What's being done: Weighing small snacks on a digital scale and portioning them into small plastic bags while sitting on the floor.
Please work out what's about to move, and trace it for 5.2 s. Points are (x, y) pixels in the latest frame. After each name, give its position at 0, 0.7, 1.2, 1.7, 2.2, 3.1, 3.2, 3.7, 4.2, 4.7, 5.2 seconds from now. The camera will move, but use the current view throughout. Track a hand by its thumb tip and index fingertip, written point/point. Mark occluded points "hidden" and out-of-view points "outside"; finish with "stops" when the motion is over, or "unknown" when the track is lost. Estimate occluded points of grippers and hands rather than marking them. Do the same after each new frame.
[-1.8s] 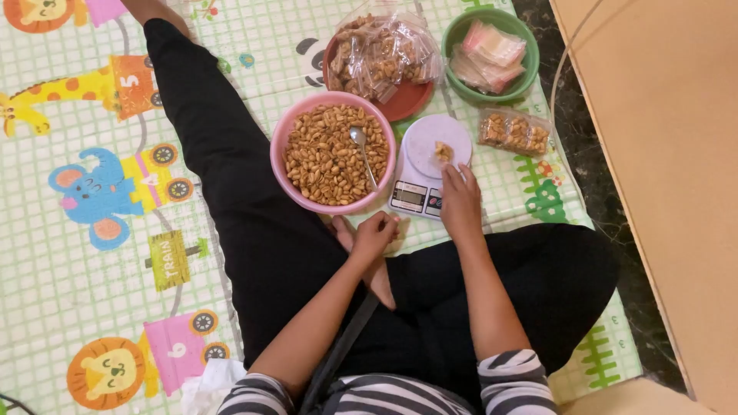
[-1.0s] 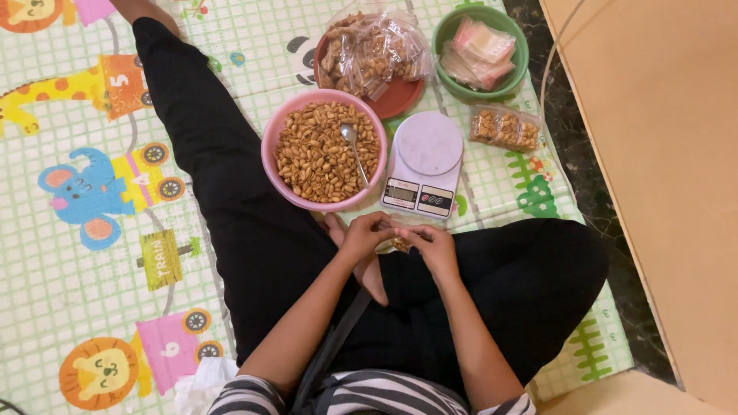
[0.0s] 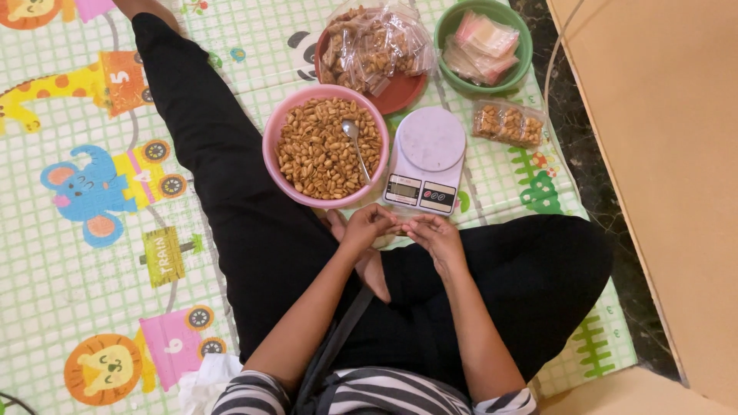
left hand: (395, 219)/(392, 216) (401, 226)/(400, 212) (398, 226)/(398, 219) (399, 230)/(398, 222) (398, 225)/(398, 222) (390, 217)/(391, 212) (392, 215)/(391, 208) (401, 233)/(396, 211) (400, 227)/(396, 210) (401, 232)/(397, 217) (401, 225)/(398, 215)

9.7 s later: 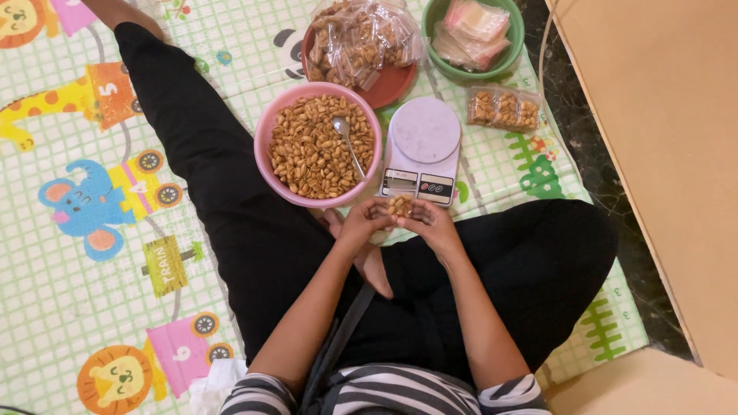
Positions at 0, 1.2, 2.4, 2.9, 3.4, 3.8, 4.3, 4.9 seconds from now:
small clear bag of snacks: (400, 207) (400, 217) (399, 223) (401, 214) (404, 219) (457, 186) (486, 103) (485, 99)
left hand: (397, 220)/(392, 203) (400, 221)/(394, 203) (398, 217)/(392, 209) (400, 218)/(393, 200) (397, 217)/(393, 206) (397, 211)/(392, 216) (399, 220)/(402, 226) (403, 222)/(407, 228)
right hand: (394, 223)/(406, 203) (399, 215)/(405, 203) (408, 205)/(407, 200) (404, 211)/(409, 200) (402, 219)/(410, 206) (457, 183)/(469, 171) (499, 103)/(509, 94) (494, 98)/(497, 89)

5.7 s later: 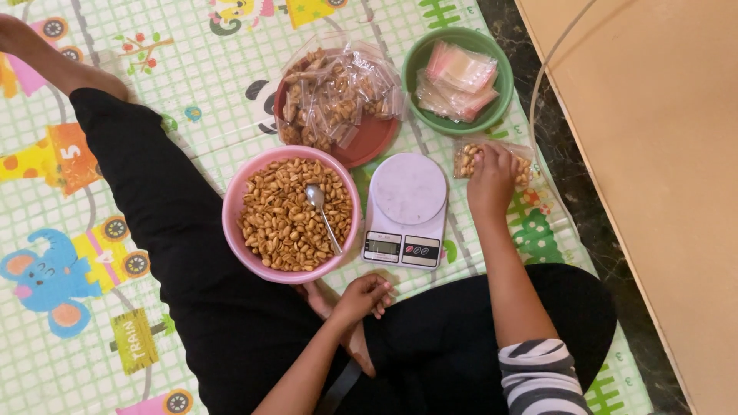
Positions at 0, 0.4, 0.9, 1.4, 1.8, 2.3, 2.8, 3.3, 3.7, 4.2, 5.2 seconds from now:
small clear bag of snacks: hidden hidden hidden hidden (380, 153) (407, 193) stops
left hand: (387, 285)/(389, 289) (386, 286)/(390, 289) (392, 302)/(397, 290) (393, 301)/(395, 291) (394, 296)/(397, 286) (392, 291)/(395, 282) (391, 293)/(392, 290) (394, 290)/(389, 298) (394, 287)/(394, 296) (396, 294)/(402, 294) (393, 295)/(403, 292)
right hand: (477, 155)/(479, 146) (434, 168)/(464, 143) (367, 152)/(369, 148) (336, 135)/(328, 112) (391, 155)/(385, 143) (415, 223)/(407, 214) (437, 283)/(437, 273) (436, 274)/(432, 256) (430, 275)/(426, 259) (429, 274)/(428, 254) (422, 260)/(428, 237)

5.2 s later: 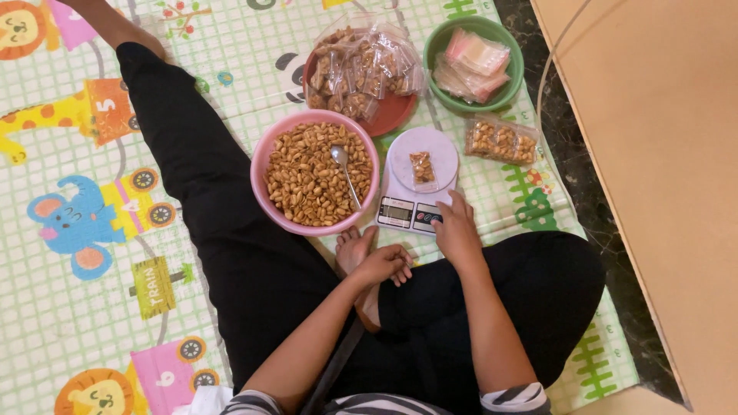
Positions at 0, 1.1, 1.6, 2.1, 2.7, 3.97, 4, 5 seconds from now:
small clear bag of snacks: (422, 168) (422, 168) (422, 168) (422, 168) (426, 200) (399, 242) stops
left hand: (400, 262)/(410, 261) (401, 261)/(410, 259) (402, 260)/(410, 259) (404, 261)/(410, 260) (403, 253)/(406, 255) (390, 248)/(388, 247) (390, 248)/(387, 247) (410, 258)/(403, 228)
right hand: (432, 224)/(438, 204) (424, 220)/(428, 197) (422, 219)/(428, 196) (426, 217)/(429, 195) (424, 203)/(423, 197) (400, 246)/(405, 234) (400, 246)/(405, 233) (414, 232)/(413, 226)

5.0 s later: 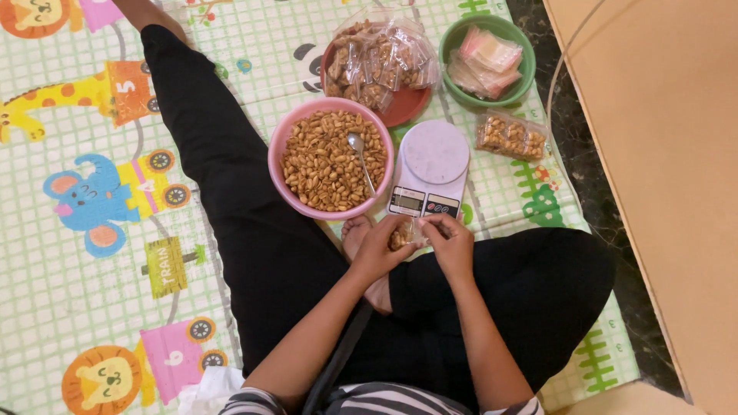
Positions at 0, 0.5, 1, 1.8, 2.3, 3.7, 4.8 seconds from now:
small clear bag of snacks: (402, 235) (375, 211) (366, 208) (384, 212) (390, 215) (383, 213) (384, 215)
metal spoon: (360, 156) (360, 156) (387, 147) (404, 206) (411, 211) (420, 196) (369, 151)
left hand: (417, 249)/(411, 220) (394, 218)/(378, 202) (388, 208)/(366, 188) (405, 220)/(388, 195) (407, 228)/(395, 200) (402, 220)/(384, 199) (400, 222)/(385, 203)
right hand: (422, 225)/(421, 219) (374, 200)/(379, 180) (417, 162)/(415, 162) (430, 210)/(421, 207) (446, 204)/(431, 211) (468, 194)/(453, 195) (396, 186)/(385, 173)

